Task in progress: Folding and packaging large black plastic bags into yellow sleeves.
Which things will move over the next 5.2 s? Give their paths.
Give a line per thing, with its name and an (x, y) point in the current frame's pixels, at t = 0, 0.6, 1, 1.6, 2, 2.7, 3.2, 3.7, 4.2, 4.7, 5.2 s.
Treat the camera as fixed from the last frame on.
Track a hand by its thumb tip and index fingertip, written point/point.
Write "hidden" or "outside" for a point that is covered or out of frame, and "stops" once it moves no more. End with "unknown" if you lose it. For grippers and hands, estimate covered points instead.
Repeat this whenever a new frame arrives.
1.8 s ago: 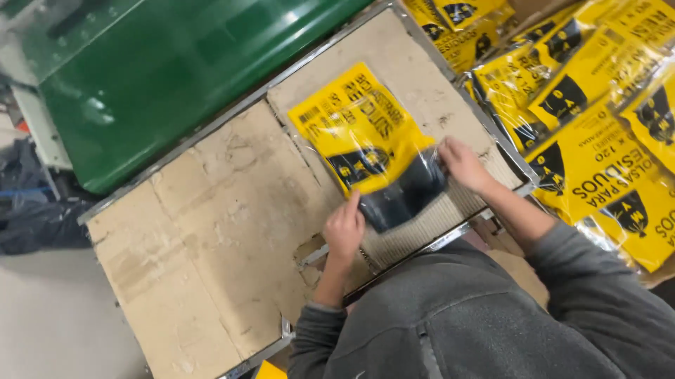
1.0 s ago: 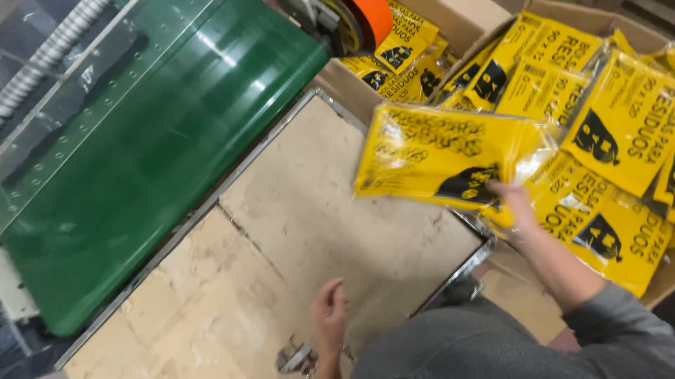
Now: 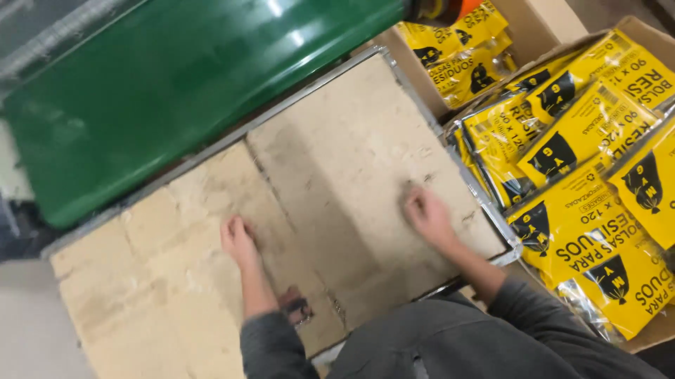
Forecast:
stack of black plastic bags: hidden (102, 46) (155, 111) (168, 325) (207, 249) (246, 272) (252, 248) (268, 222) (270, 257) (229, 249) (234, 269)
left hand: (238, 219)/(238, 215) (188, 169)/(198, 171) (162, 200)/(180, 175) outside outside outside (266, 250)/(242, 227) (163, 220)/(193, 208) (145, 273)/(140, 270) (113, 302)/(103, 299) (256, 307)/(238, 290)
right hand: (409, 204)/(411, 195) (337, 259)/(334, 247) (343, 263)/(342, 251) (356, 266)/(347, 250) (362, 184)/(360, 189) (424, 262)/(436, 263) (301, 206)/(294, 179) (307, 114)/(306, 101) (371, 137)/(358, 136) (361, 128)/(359, 124) (319, 264)/(310, 243)

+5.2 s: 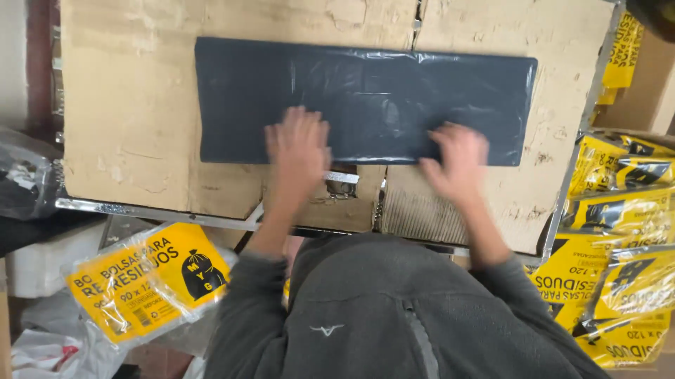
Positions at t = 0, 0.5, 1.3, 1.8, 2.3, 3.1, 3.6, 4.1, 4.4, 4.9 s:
stack of black plastic bags: (364, 103) (362, 100) (390, 132) (475, 141) (443, 150) (470, 124) (479, 144) (532, 213) (570, 247) (508, 223)
yellow printed sleeve: (150, 282) (150, 282) (150, 282) (150, 282) (150, 282) (176, 282) (170, 275) (423, 106) (477, 82) (416, 71)
left hand: (323, 154)/(318, 124) (330, 83)/(305, 45) (303, 200)/(298, 191) (380, 129)/(374, 140) (382, 144)/(361, 137) (242, 250)/(233, 249) (183, 270)/(181, 263) (493, 129)/(499, 121) (502, 147)/(501, 142) (441, 149)/(437, 143)
right hand: (426, 162)/(436, 136) (419, 89)/(456, 54) (327, 203)/(324, 171) (470, 202)/(455, 191) (480, 211)/(481, 213) (533, 143)/(529, 129) (542, 169)/(535, 153) (590, 237)/(590, 225) (623, 280)/(623, 267) (568, 244)/(564, 232)

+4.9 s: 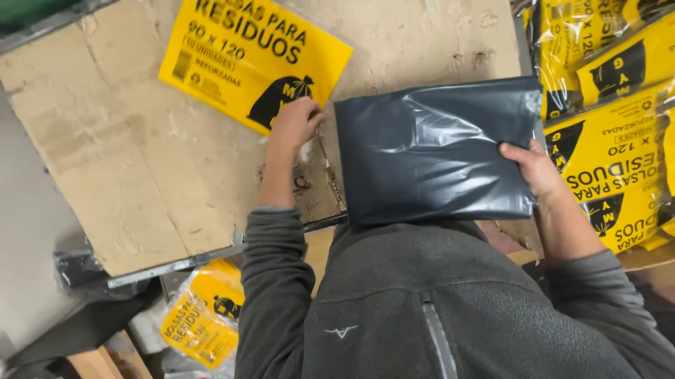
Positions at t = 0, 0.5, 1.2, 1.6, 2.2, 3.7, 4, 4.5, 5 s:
stack of black plastic bags: (438, 152) (427, 136) (343, 141) (348, 143) (387, 104) hidden hidden hidden hidden
yellow printed sleeve: (255, 58) (253, 57) (246, 22) (268, 21) (365, 4) outside stops
stack of black plastic bags: hidden hidden hidden hidden hidden outside outside outside (215, 86)
left hand: (323, 116)/(317, 111) (314, 101)/(305, 95) (244, 124)/(231, 111) (269, 149)/(260, 122) (324, 130)/(324, 99) outside outside (149, 150)/(159, 125) outside
right hand: (504, 147)/(500, 134) (490, 128)/(486, 118) (393, 119)/(395, 109) (365, 55)/(371, 59) (458, 72)/(449, 84) unknown

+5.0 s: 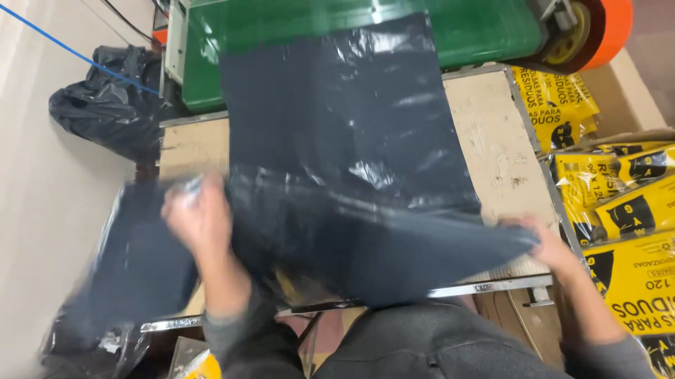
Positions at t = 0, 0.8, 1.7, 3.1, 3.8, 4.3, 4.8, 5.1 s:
stack of black plastic bags: (332, 189) (353, 153) (376, 169) (368, 188) (368, 185) (369, 209) (385, 200) (414, 231)
left hand: (214, 181)/(212, 188) (258, 270)/(250, 277) (326, 129)/(312, 114) unknown
right hand: (501, 239)/(496, 231) (504, 224)/(509, 229) (451, 88)/(475, 74) (485, 83)/(482, 77) (398, 198)/(394, 168) (387, 177)/(395, 144) (361, 262)/(352, 228) (402, 278)/(396, 276)

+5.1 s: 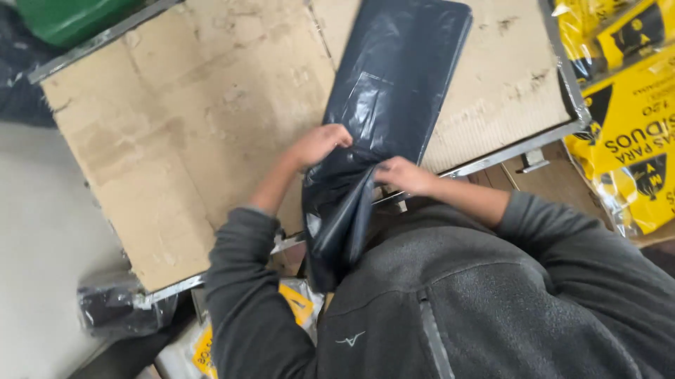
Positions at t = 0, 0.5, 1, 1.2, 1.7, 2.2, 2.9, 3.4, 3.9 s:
stack of black plastic bags: (382, 126) (405, 63) (390, 79) (368, 61) (395, 60) (426, 59) (568, 97) (517, 96) (473, 65)
yellow printed sleeve: (285, 311) (285, 311) (285, 311) (285, 311) (214, 318) (203, 317) (357, 5) (347, 18) outside
left hand: (342, 135)/(348, 147) (340, 92)/(331, 105) (365, 64)/(350, 57) (268, 204)/(256, 200) (247, 279)/(243, 285) (182, 341)/(178, 336) (435, 69)/(422, 51) (419, 56)/(410, 55) (378, 84)/(371, 76)
right hand: (375, 182)/(370, 180) (422, 137)/(416, 137) (438, 20)/outside (419, 20)/(416, 9) unknown

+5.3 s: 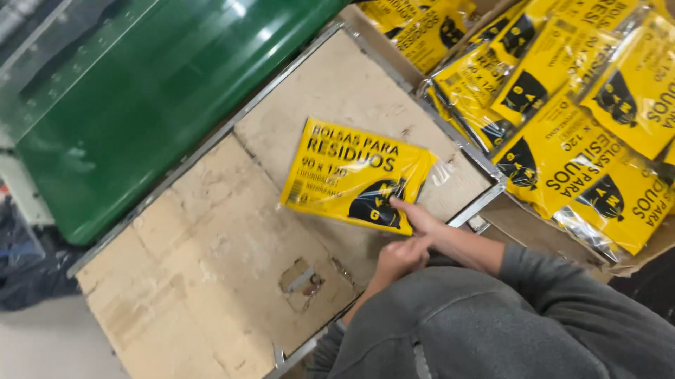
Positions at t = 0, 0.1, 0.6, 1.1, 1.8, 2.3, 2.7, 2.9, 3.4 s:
yellow printed sleeve: (356, 177) (354, 184) outside (425, 11) stops
stack of black plastic bags: hidden hidden hidden hidden (145, 85) (167, 224) (218, 334) (214, 270) (230, 219)
left hand: (423, 249)/(428, 236) (433, 253)/(438, 241) (286, 173)/(285, 170) (248, 166)/(248, 167) (181, 176)/(198, 158) (185, 329)/(181, 303) outside (32, 337)/(54, 314) (208, 346)/(202, 356)
right hand: (395, 201)/(386, 203) (404, 197)/(398, 195) outside unknown

